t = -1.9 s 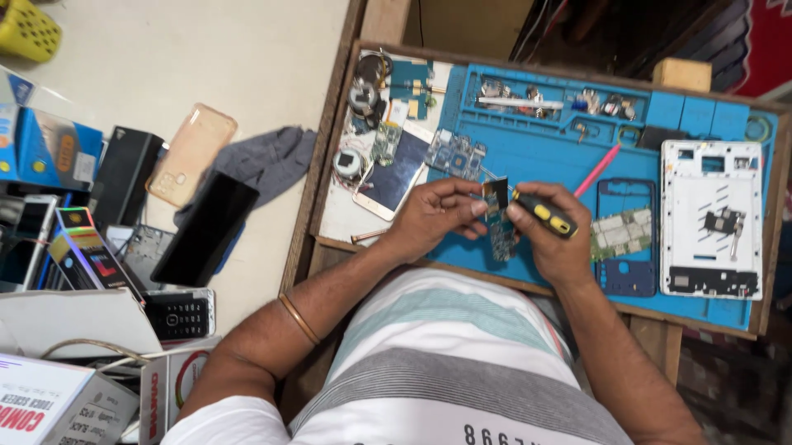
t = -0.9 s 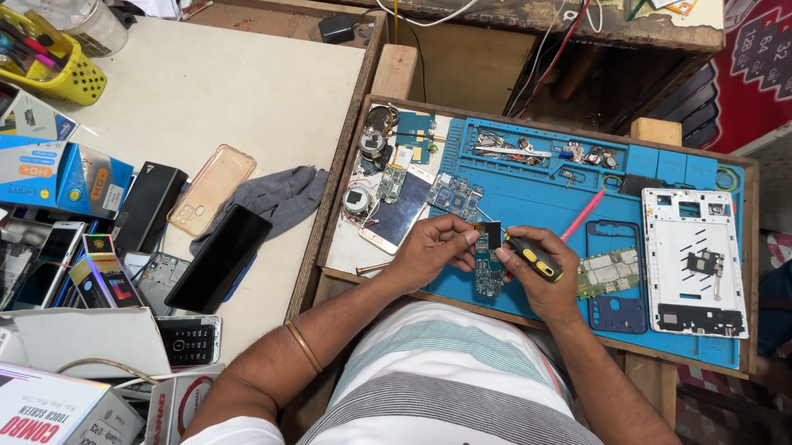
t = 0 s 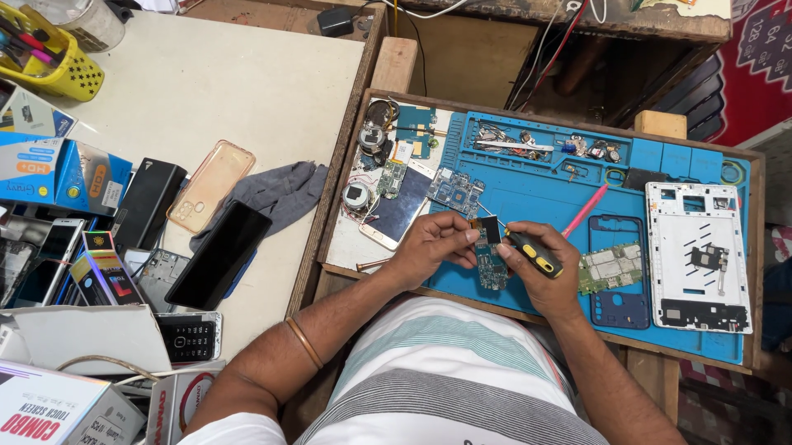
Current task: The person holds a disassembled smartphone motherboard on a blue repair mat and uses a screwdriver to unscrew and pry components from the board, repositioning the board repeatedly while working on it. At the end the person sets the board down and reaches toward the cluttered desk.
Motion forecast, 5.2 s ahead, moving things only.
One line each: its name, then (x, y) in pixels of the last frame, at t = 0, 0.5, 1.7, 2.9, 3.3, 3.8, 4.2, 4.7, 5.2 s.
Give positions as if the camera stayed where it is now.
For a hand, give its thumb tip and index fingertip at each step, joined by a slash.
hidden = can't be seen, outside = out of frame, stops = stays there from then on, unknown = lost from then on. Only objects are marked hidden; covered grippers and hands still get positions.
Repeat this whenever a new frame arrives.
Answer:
teal phone motherboard with black patch: (490, 252) (489, 239) (481, 238) (466, 212) (467, 213) (467, 213) (459, 208) (453, 198) (473, 224)
black and yellow screwdriver: (528, 250) (528, 252) (526, 251) (525, 273) (523, 270) (531, 269) (536, 264) (536, 265) (537, 249)
left hand: (470, 233)/(473, 239) (463, 221)/(473, 225) (461, 220)/(467, 225) (441, 198)/(445, 204) (446, 200)/(449, 206) (445, 201)/(449, 206) (435, 192)/(440, 200) (428, 187)/(433, 196) (448, 207)/(454, 211)
right hand: (503, 250)/(510, 229) (501, 251)/(509, 229) (501, 249)/(508, 228) (502, 262)/(504, 246) (502, 261)/(502, 244) (508, 258)/(508, 244) (514, 254)/(514, 239) (513, 258)/(513, 242) (518, 246)/(523, 226)

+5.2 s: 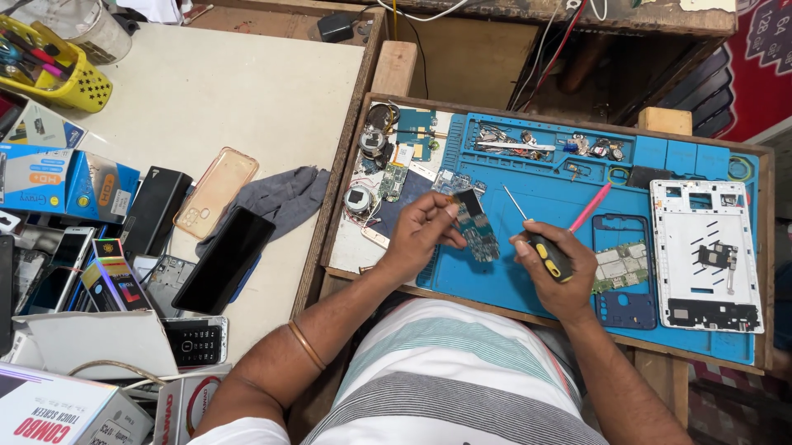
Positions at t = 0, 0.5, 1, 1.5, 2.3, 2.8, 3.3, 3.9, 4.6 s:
teal phone motherboard with black patch: (476, 225) (495, 254) (503, 255) (511, 245) (510, 249) (515, 247) (522, 243) (509, 254) (499, 235)
black and yellow screwdriver: (541, 250) (530, 254) (535, 249) (545, 244) (545, 249) (550, 249) (557, 242) (542, 251) (540, 250)
left hand: (451, 209)/(457, 213) (470, 240)/(481, 239) (468, 230)/(474, 221) (373, 373)/(345, 370) (396, 132)/outside unknown
right hand: (521, 246)/(526, 227) (506, 254)/(505, 238) (509, 248)/(509, 238) (517, 239)/(520, 230) (517, 243)/(521, 233) (522, 242)/(524, 232) (532, 234)/(531, 223) (514, 247)/(516, 234) (512, 247)/(513, 234)

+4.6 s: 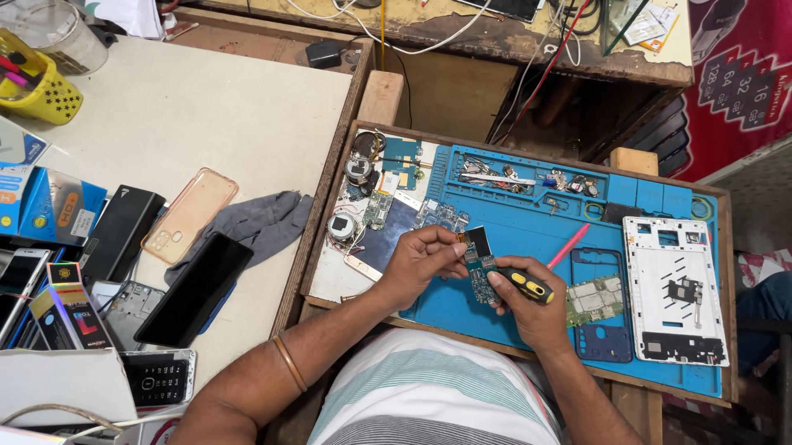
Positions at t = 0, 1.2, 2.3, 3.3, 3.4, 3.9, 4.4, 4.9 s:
teal phone motherboard with black patch: (480, 265) (483, 262) (470, 254) (463, 246) (462, 245) (460, 242) stops
black and yellow screwdriver: (520, 281) (519, 277) (527, 295) (530, 290) (527, 295) (514, 301) stops
left hand: (457, 248)/(461, 248) (459, 245)/(468, 241) (450, 236)/(456, 236) (443, 229)/(450, 228) (441, 227)/(448, 227) stops
right hand: (493, 277)/(494, 264) (493, 274)/(495, 260) (506, 285)/(505, 267) (512, 280)/(510, 264) (510, 283)/(508, 267) (495, 291)/(495, 274) stops

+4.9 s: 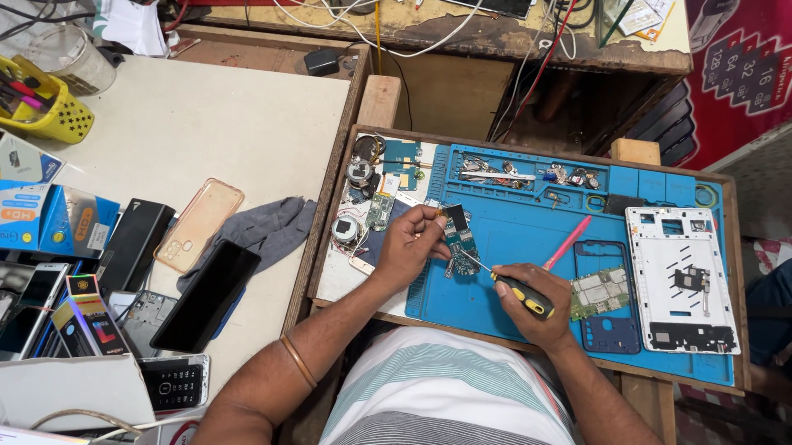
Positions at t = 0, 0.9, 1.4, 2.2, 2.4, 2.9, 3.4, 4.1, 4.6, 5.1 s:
teal phone motherboard with black patch: (460, 240) (466, 240) (483, 272) (491, 279) (492, 279) (489, 276) (488, 277) (472, 247) (475, 254) (473, 255)
black and yellow screwdriver: (519, 293) (544, 276) (523, 270) (529, 267) (528, 266) (526, 270) (525, 272) (540, 273) (531, 277) (539, 272)
left hand: (442, 221)/(449, 222) (443, 219)/(450, 222) (465, 251)/(474, 246) (469, 260)/(481, 252) (472, 265)/(481, 254) (470, 260)/(475, 256) (470, 260)/(474, 262) (450, 232)/(456, 236) (455, 240)/(460, 243) (455, 243)/(460, 242)
right hand: (501, 285)/(498, 271) (529, 268)/(524, 255) (504, 272)/(511, 249) (506, 268)/(513, 251) (505, 268)/(512, 250) (501, 274)/(508, 252) (499, 275)/(508, 254) (519, 271)/(522, 255) (511, 276)/(512, 261) (517, 270)/(516, 258)

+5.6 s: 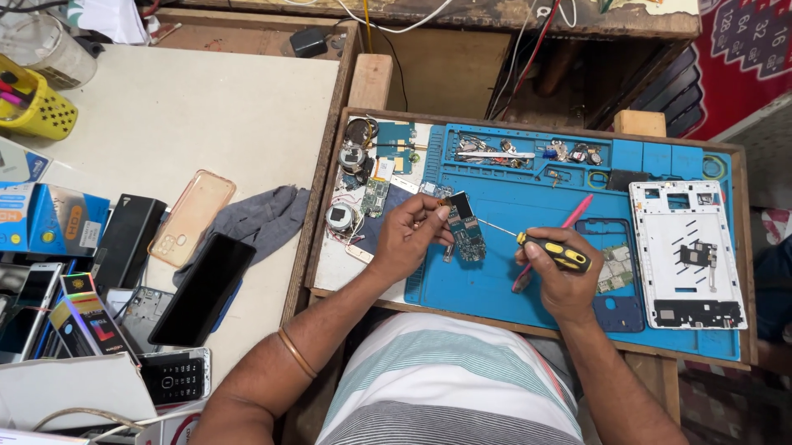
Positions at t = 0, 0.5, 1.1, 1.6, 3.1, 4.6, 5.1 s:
black and yellow screwdriver: (551, 250) (549, 250) (551, 251) (535, 260) stops
left hand: (443, 213)/(449, 215) (444, 214)/(450, 216) (438, 206)/(444, 212) (437, 204)/(442, 209) (437, 204)/(442, 210) (435, 201)/(440, 207) (431, 199)/(438, 203)
right hand: (532, 246)/(531, 234) (526, 249)/(526, 236) (528, 249)/(527, 237) (518, 258)/(517, 240) stops

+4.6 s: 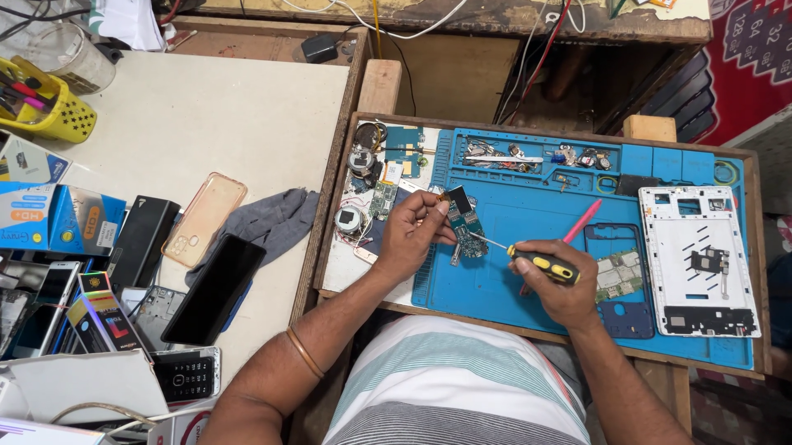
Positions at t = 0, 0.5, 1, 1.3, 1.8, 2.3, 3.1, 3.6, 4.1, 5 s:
black and yellow screwdriver: (541, 263) (540, 264) (544, 263) (542, 263) (531, 267) (526, 272) (535, 266) (545, 262) (549, 260) (564, 250)
right hand: (523, 263)/(521, 248) (521, 263)/(520, 248) (527, 261)/(527, 245) (524, 262)/(524, 245) (513, 267)/(513, 248) (505, 271)/(506, 255) (515, 267)/(514, 251) (526, 261)/(525, 247) (529, 259)/(527, 246) (544, 250)/(543, 236)

